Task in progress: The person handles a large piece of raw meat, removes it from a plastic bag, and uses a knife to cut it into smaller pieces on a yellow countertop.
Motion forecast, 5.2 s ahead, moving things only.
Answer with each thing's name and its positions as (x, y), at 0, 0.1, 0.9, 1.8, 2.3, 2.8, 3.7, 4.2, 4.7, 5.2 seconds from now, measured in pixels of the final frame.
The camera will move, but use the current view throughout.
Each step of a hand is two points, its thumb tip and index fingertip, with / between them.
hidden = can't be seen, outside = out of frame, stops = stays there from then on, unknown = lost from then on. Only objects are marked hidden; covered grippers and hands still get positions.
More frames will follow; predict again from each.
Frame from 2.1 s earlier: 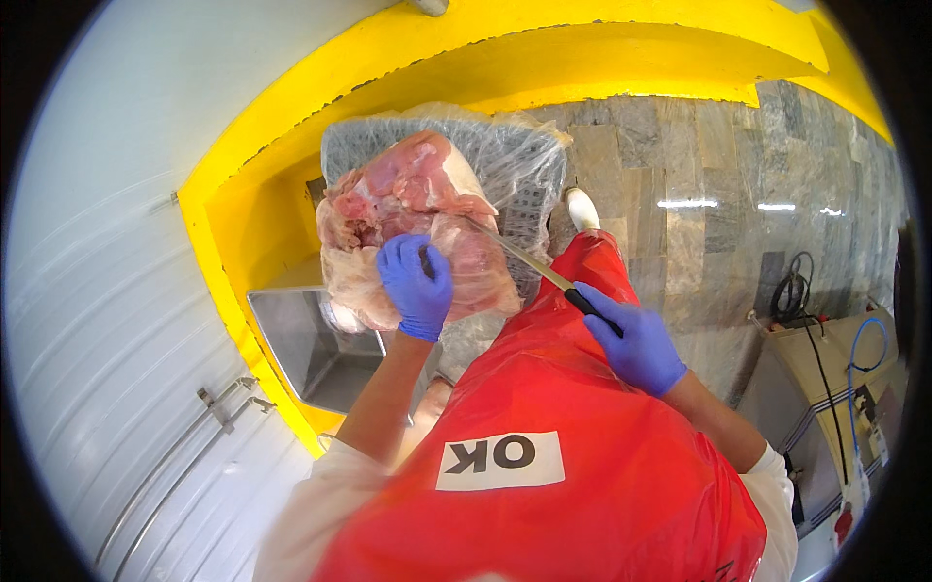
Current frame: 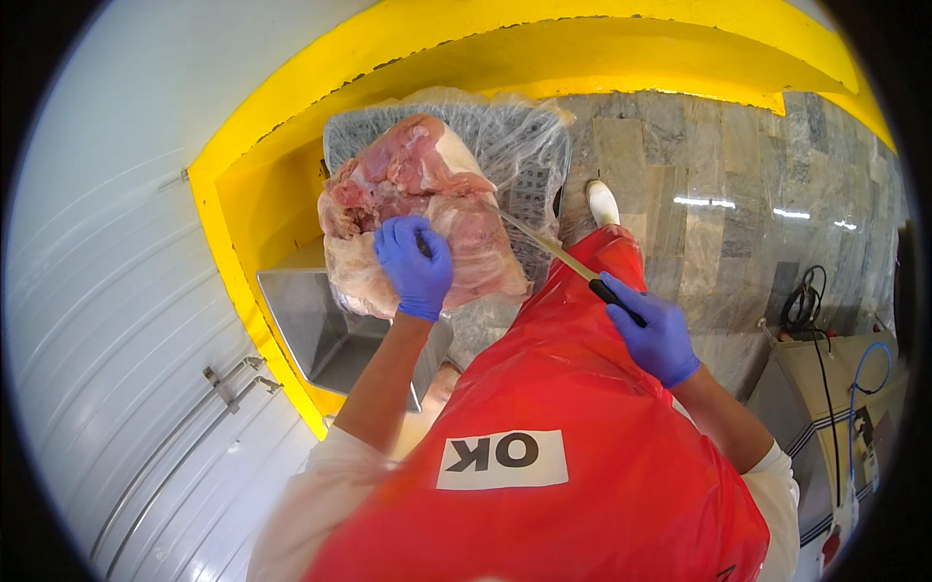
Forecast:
black-handled knife: (571, 262) (569, 262) (561, 229) (568, 218) (557, 218) (546, 227) (554, 209) (499, 194) (491, 148) (568, 228)
left hand: (426, 235)/(424, 226) (426, 235)/(424, 227) (434, 238)/(431, 228) (416, 226)/(414, 220) (405, 204)/(401, 207) (442, 222)/(428, 222) (445, 226)/(437, 212) (464, 233)/(462, 228) (466, 267)/(461, 260) (483, 244)/(447, 220)
right hand: (609, 312)/(605, 277) (609, 313)/(606, 279) (609, 260)/(601, 233) (624, 238)/(609, 215) (605, 236)/(593, 218) (592, 255)/(582, 229) (624, 244)/(597, 211) (561, 207)/(536, 184) (537, 109)/(529, 99) (636, 271)/(615, 237)

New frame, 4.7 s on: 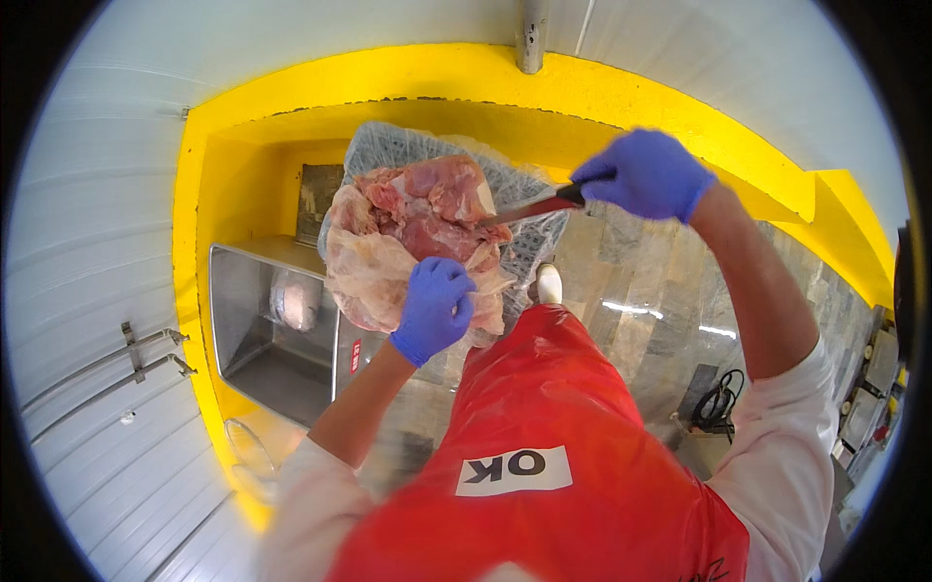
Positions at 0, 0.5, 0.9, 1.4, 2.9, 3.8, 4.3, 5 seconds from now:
black-handled knife: (545, 205) (569, 286) (557, 271) (544, 228) (552, 267) (550, 263) stops
clear plastic meat bag: (408, 287) (412, 288) (412, 286) (411, 289) (427, 290) (430, 291) (426, 287) (423, 281)
left hand: (470, 296)/(468, 289) (481, 283)/(461, 252) (483, 283)/(460, 274) (485, 309)/(479, 300) (379, 264)/(356, 269) (381, 265)/(353, 237) (355, 255)/(343, 247) (339, 248)/(333, 250)
right hand: (594, 191)/(585, 182) (611, 331)/(604, 301) (592, 309)/(579, 284) (586, 221)/(581, 217) (594, 291)/(585, 268) (595, 286)/(587, 262) stops

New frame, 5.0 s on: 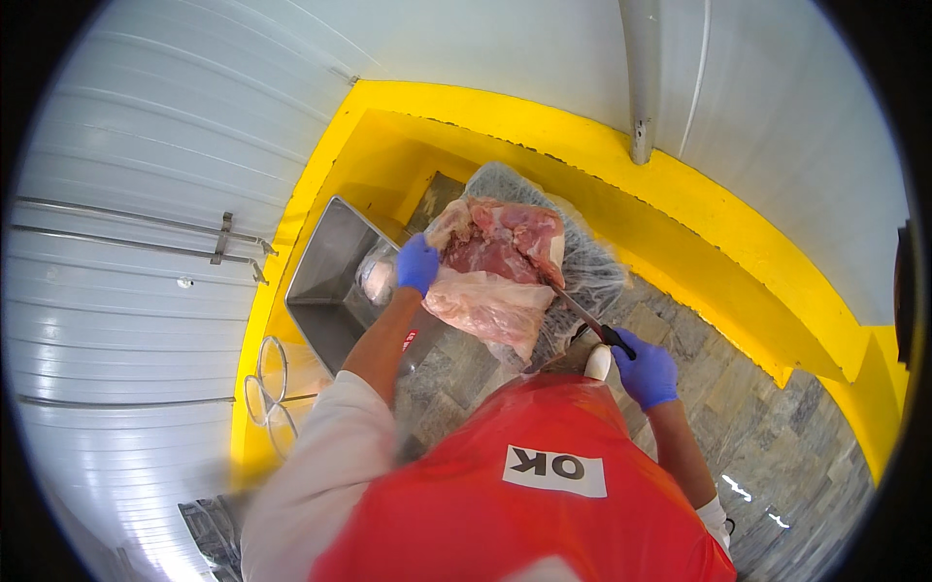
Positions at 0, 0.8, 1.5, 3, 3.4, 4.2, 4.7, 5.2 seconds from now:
black-handled knife: (587, 317) (582, 328) (564, 352) (480, 316) (404, 219) (451, 231) (493, 267) (541, 323)
clear plastic meat bag: (484, 303) (482, 302) (467, 292) (489, 291) (503, 293) (495, 294) (487, 296) (507, 299)
left hand: (430, 248)/(425, 247) (439, 221)/(433, 214) (409, 209)/(414, 201) (460, 231)/(467, 230) (458, 220)/(471, 218) (447, 227)/(457, 220) (442, 254)/(442, 252) (443, 282)/(446, 282)
right hand: (614, 349)/(617, 332) (606, 362)/(613, 340) (574, 408)/(591, 386) (487, 359)/(492, 328) (412, 232)/(413, 216) (468, 260)/(455, 236) (517, 317)/(504, 281) (550, 389)/(554, 355)

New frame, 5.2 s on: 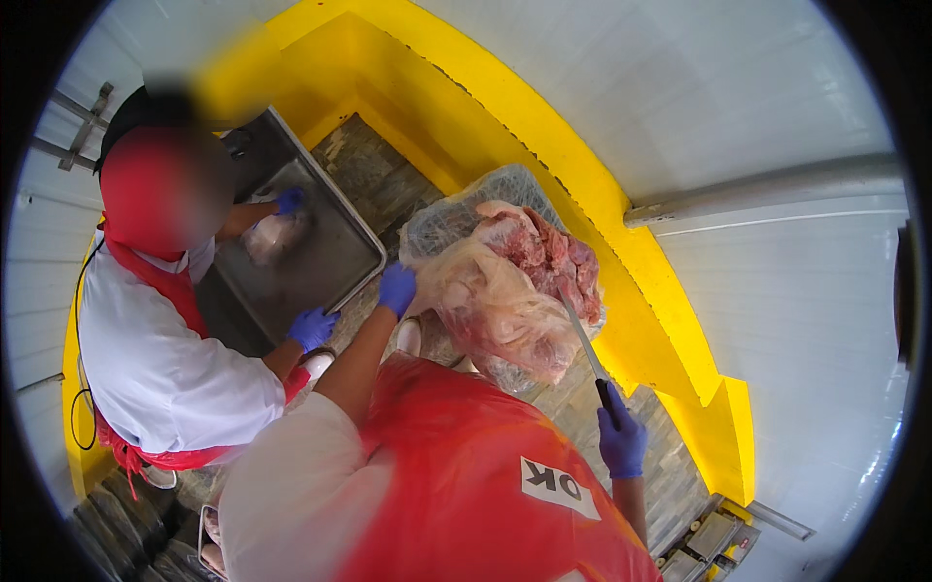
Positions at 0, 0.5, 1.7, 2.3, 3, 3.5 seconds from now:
black-handled knife: (593, 359) (598, 348) (601, 362) (612, 392) (625, 350) (604, 306)
large piece of raw meat: (520, 288) (520, 288) (500, 276) (515, 274) (512, 279) (493, 287)
clear plastic meat bag: (492, 308) (496, 320) (505, 331) (513, 352) (522, 358) (529, 371)
left hand: (414, 270)/(410, 268) (496, 283)/(505, 242) (458, 346)/(444, 323) (518, 376)/(522, 359) (538, 379)/(548, 345) (534, 391)/(547, 370)
right hand: (604, 414)/(611, 389) (614, 396)/(615, 369) (611, 390)/(612, 366) (615, 423)/(623, 400) (632, 381)/(641, 362) (611, 331)/(611, 318)

